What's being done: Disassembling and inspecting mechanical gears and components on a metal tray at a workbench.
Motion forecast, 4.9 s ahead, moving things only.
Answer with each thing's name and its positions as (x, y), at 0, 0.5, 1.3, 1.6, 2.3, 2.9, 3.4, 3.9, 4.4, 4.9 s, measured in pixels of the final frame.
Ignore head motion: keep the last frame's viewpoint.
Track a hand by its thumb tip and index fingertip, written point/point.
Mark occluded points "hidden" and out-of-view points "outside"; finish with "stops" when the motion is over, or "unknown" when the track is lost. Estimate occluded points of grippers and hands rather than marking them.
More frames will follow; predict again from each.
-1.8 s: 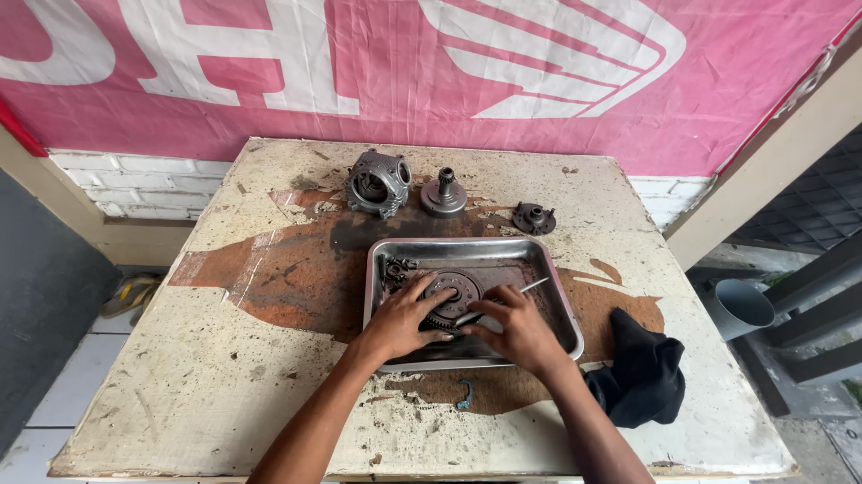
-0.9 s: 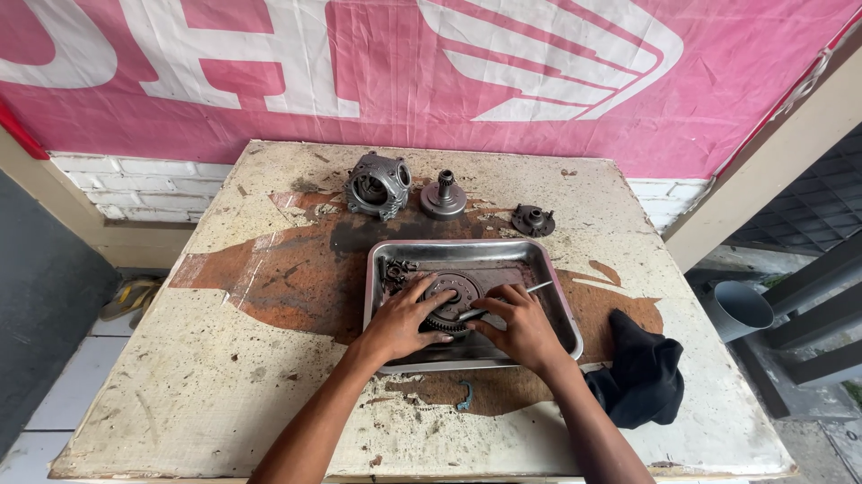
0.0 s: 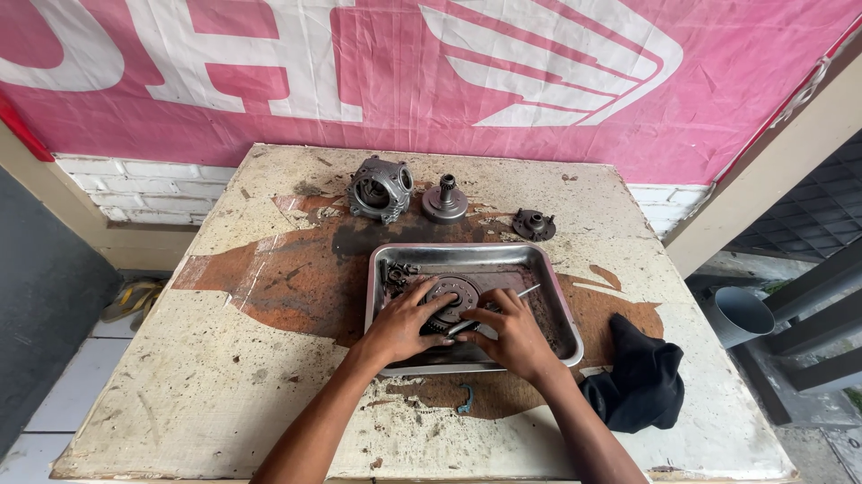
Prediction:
right hand: (459, 334)/(462, 318) (454, 336)/(456, 320) (467, 325)/(474, 310) (462, 330)/(465, 312) (471, 323)/(472, 306) stops

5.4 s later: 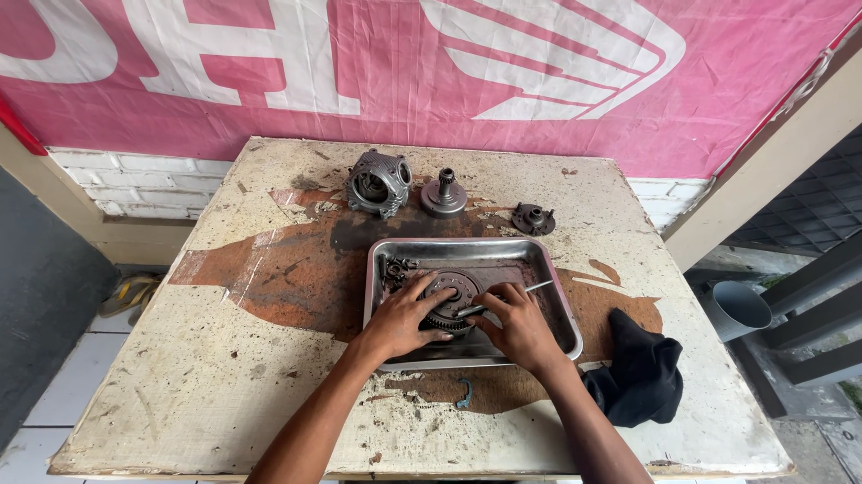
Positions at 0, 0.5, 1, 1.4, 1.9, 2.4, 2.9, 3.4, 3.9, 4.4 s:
slim metal hand file: (505, 298) (502, 299) (499, 302) (503, 300) (506, 299) (509, 299) (512, 300) (500, 303) (486, 309) (484, 310)
right hand: (471, 318)/(473, 303) (470, 321)/(470, 307) (466, 325)/(467, 309) (470, 322)/(474, 307) (473, 322)/(477, 306) (479, 318)/(483, 303) (480, 318)/(485, 303) (459, 325)/(468, 312) (445, 338)/(457, 321) (442, 341)/(456, 323)

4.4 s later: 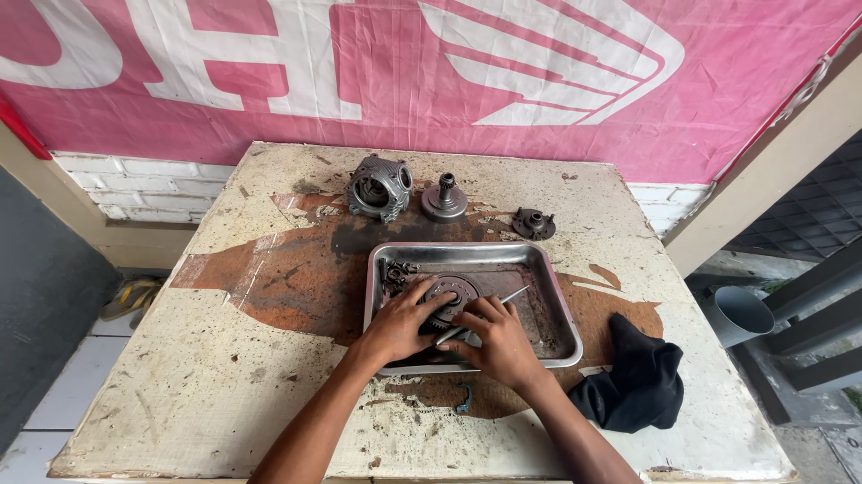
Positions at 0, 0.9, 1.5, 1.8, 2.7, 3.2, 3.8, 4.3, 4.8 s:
slim metal hand file: (482, 313) (504, 303) (505, 301) (483, 313) (504, 304) (503, 303) (506, 301) (499, 306) (480, 315)
right hand: (440, 345)/(454, 327) (463, 326)/(475, 311) (464, 325)/(476, 309) (445, 342)/(456, 325) (465, 326)/(476, 310) (465, 328)/(476, 309) (468, 324)/(479, 306) (458, 330)/(467, 314) (438, 345)/(449, 328)

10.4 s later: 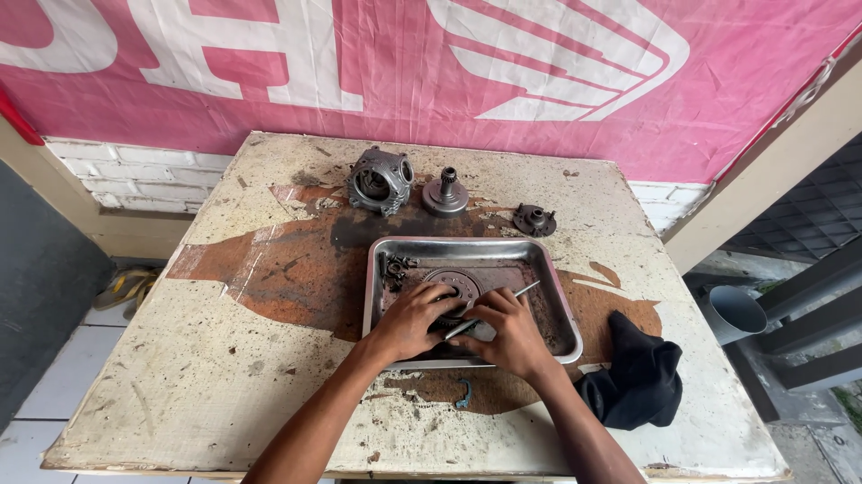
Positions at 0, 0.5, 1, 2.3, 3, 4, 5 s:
slim metal hand file: (492, 309) (493, 307) (493, 308) (496, 303) (514, 296) (512, 297) (505, 299)
right hand: (452, 340)/(465, 321) (451, 337)/(466, 319) (451, 340)/(464, 322) (455, 328)/(465, 312) (475, 316)/(490, 300) (474, 319)/(485, 299) (465, 326)/(476, 309)

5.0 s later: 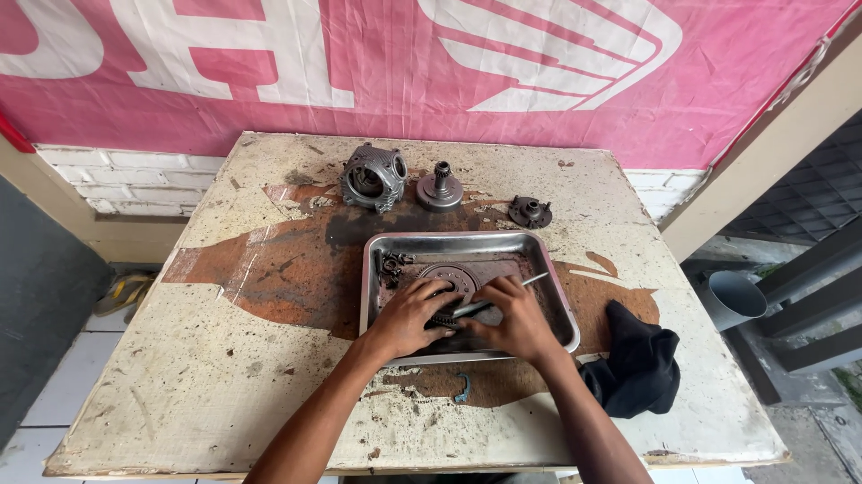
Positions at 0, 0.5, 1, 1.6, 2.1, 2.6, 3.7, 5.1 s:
slim metal hand file: (500, 294) (489, 300) (485, 302) (492, 298) (483, 302) (479, 307) (479, 307) (509, 292)
right hand: (461, 322)/(471, 305) (451, 329)/(463, 307) (446, 332)/(460, 312) (454, 328)/(466, 308) (445, 335)/(457, 312) (440, 338)/(454, 318) (440, 340)/(454, 318) (476, 313)/(485, 297)

